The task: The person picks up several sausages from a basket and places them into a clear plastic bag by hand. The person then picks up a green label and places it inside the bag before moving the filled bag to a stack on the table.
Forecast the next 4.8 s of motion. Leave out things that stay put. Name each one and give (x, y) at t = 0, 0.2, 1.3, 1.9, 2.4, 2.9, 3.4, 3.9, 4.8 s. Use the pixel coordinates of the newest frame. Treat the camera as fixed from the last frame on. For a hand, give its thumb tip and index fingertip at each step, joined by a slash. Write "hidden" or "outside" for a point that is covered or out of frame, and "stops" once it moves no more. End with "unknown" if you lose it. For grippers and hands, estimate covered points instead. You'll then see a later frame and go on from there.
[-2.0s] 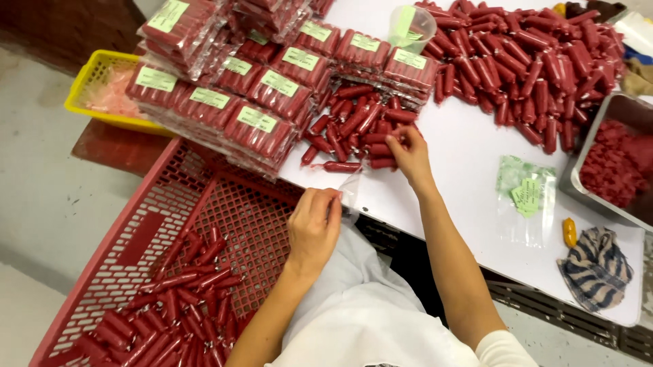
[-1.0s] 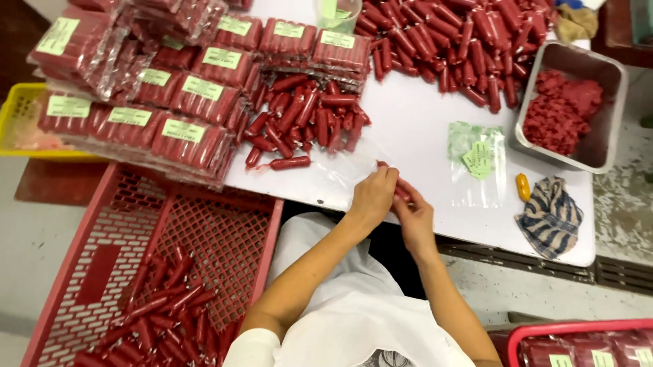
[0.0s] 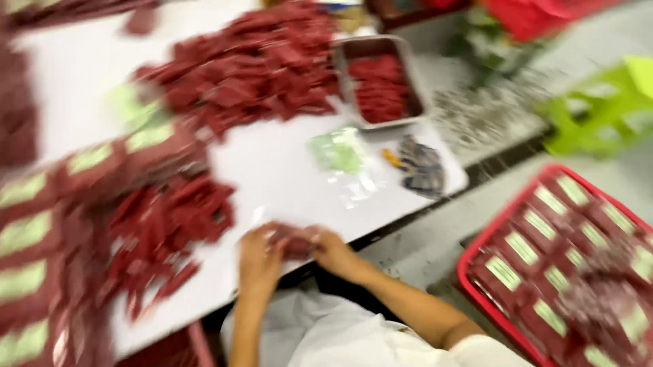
bunch of red sausages: (291, 242) (281, 234) stops
red sausage: (179, 279) (179, 279) (179, 279) (174, 284) (199, 298) (204, 299) (229, 287) (279, 269) (340, 279)
left hand: (287, 237)/(279, 228) (272, 247)/(262, 232) (197, 305)/(196, 302) (164, 278)/(165, 295) (178, 292)/(176, 298) (174, 296)/(175, 302) (190, 281)/(190, 285) (255, 268)/(257, 266) (326, 272)/(330, 270)
right hand: (307, 250)/(297, 236) (301, 235)/(287, 222) (351, 214)/(343, 216) (200, 279)/(185, 279) (193, 294)/(213, 298) (219, 294)/(217, 288) (242, 277)/(231, 304) (291, 268)/(282, 260) (338, 287)/(329, 274)

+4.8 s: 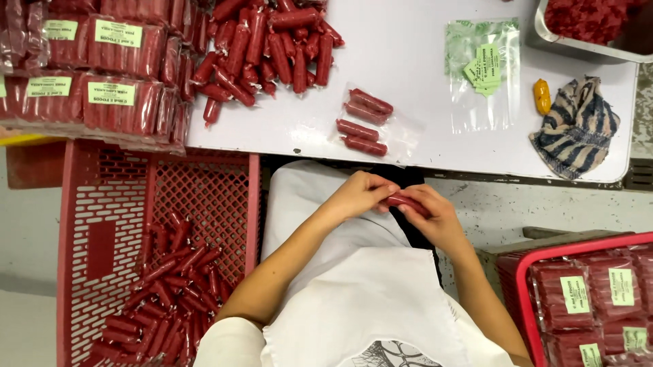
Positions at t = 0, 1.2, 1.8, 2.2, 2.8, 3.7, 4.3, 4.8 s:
clear plastic bag: (375, 124) (368, 127) (368, 122) (364, 132) (365, 120) (362, 133) (361, 130) (356, 131)
bunch of red sausages: (364, 122) (363, 125) (361, 120) (359, 127) (360, 114) (358, 128) (356, 124) (350, 124)
red sausage: (406, 203) (365, 148) hidden hidden hidden hidden hidden hidden
left hand: (395, 188)/(398, 188) (344, 121)/(349, 107) (409, 156)/(406, 129) (375, 173)/(367, 150) (372, 155)/(360, 119) (372, 155)/(359, 126) (362, 168)/(353, 145) (361, 177)/(361, 180)
right hand: (398, 208)/(397, 192) (378, 139)/(378, 130) (398, 128)/(402, 104) (385, 150)/(383, 127) (369, 117)/(378, 112) (368, 129)/(354, 110) (383, 155)/(374, 125) (354, 146)/(355, 124)

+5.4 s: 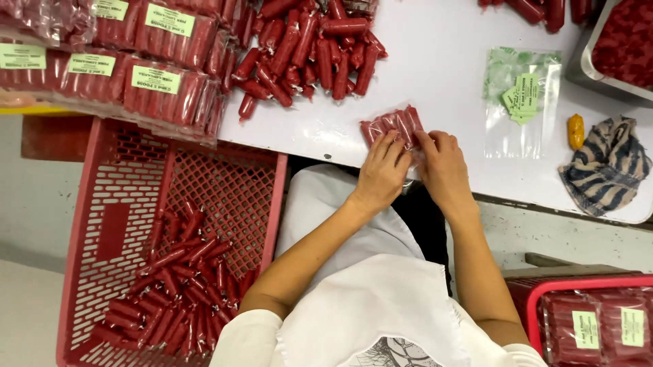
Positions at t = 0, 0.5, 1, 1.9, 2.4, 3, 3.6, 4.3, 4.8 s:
clear plastic bag: (394, 136) (396, 135) (395, 137) (394, 136) (407, 142) (392, 130) (388, 127) (388, 137) (388, 137)
red sausage: hidden hidden hidden hidden hidden hidden hidden (361, 62) outside
left hand: (407, 157)/(408, 151) (420, 157)/(415, 154) (369, 114)/(372, 106) (381, 120)/(387, 113) (408, 131)/(416, 105) (424, 148)/(425, 128) (384, 161)/(389, 145) (352, 21)/(354, 14) (338, 34)/(345, 29)
right hand: (417, 157)/(419, 133) (413, 189)/(411, 183) (388, 160)/(386, 128) (404, 162)/(390, 119) (423, 162)/(425, 143) (406, 152)/(415, 121) (433, 108)/(432, 97) (344, 70)/(362, 38) outside

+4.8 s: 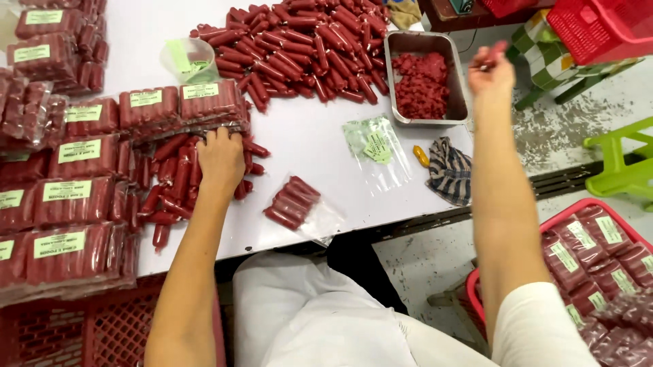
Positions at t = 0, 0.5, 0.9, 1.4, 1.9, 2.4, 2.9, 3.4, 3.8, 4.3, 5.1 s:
red sausage: (492, 55) (374, 203) (356, 229) (210, 149) hidden hidden hidden hidden hidden hidden hidden
red sausage: hidden (249, 209) (233, 211) (204, 184) hidden hidden hidden hidden hidden hidden hidden
green paper label: hidden hidden hidden hidden hidden (373, 144) (384, 148) (401, 108) (481, 38) (337, 222) (299, 208)
left hand: (229, 150)/(234, 145) (257, 208)/(239, 189) (253, 222)/(237, 204) (204, 190)/(191, 175) (266, 146)/(263, 142) (371, 200)/(373, 191) (382, 173)/(360, 152) (348, 211)/(336, 181) (317, 228)/(320, 226) (325, 226)/(326, 225) (288, 217)/(287, 207)
right hand: (499, 55)/(492, 52) (384, 205)/(379, 196) (365, 231)/(363, 220) (222, 163)/(211, 142) (404, 185)/(400, 182) (377, 151)/(383, 144) (388, 156)/(391, 145) (403, 108)/(405, 115) (483, 45)/(473, 47) (339, 221)/(341, 225) (300, 205)/(310, 211)

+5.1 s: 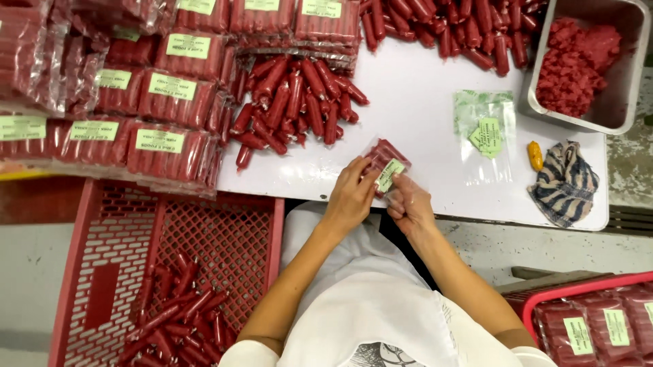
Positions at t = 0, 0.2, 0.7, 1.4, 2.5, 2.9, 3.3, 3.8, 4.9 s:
clear plastic bag: (384, 170) (385, 169) (376, 171) (377, 167) (376, 190) (366, 171) (363, 169) (358, 171) (312, 201)
bunch of red sausages: (383, 165) (385, 165) (369, 167) (378, 174) (375, 190) (366, 171) (363, 167) (358, 169) (313, 201)
green paper label: (389, 175) (389, 171) (379, 171) (389, 178) hidden hidden (366, 175) (364, 178) (307, 196)
left hand: (376, 182)/(378, 172) (378, 185)/(384, 175) (417, 177)/(425, 174) (381, 157)/(369, 141) (383, 197)/(384, 177) (352, 180)/(349, 160) (350, 185)/(339, 156) (347, 187)/(340, 167) (314, 226)/(286, 182)
right hand: (391, 173)/(399, 182) (393, 171)/(400, 182) (392, 227)/(389, 208) (396, 155)/(417, 110) (378, 190)/(373, 178) (378, 179)/(378, 159) (373, 181)/(384, 142) outside (333, 190)/(332, 159)

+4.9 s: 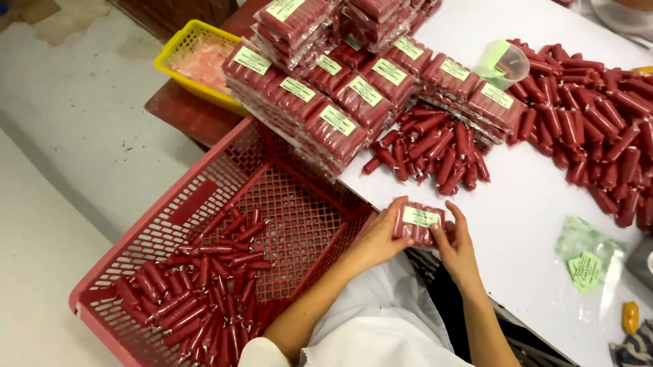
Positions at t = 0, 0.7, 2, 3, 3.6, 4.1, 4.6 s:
clear plastic bag: (419, 224) (414, 184) (342, 59) stops
bunch of red sausages: (419, 224) (414, 184) (342, 59) stops
green paper label: (420, 217) (412, 174) (337, 51) stops
clear plastic bag: (586, 270) (586, 270) (586, 270) (590, 311) (473, 254) (361, 207) (350, 217)
left hand: (414, 244)/(408, 197) (410, 213)/(400, 172) (449, 135)/(444, 120) (570, 285)/(570, 280) (484, 243)/(482, 234) (401, 235)/(406, 229) (390, 241)/(392, 238)
right hand: (436, 226)/(447, 202) (434, 189)/(453, 170) (571, 306)/(573, 298) (622, 335)/(624, 329) (484, 244)/(489, 239) (450, 194)/(442, 185) (438, 178)/(431, 174)

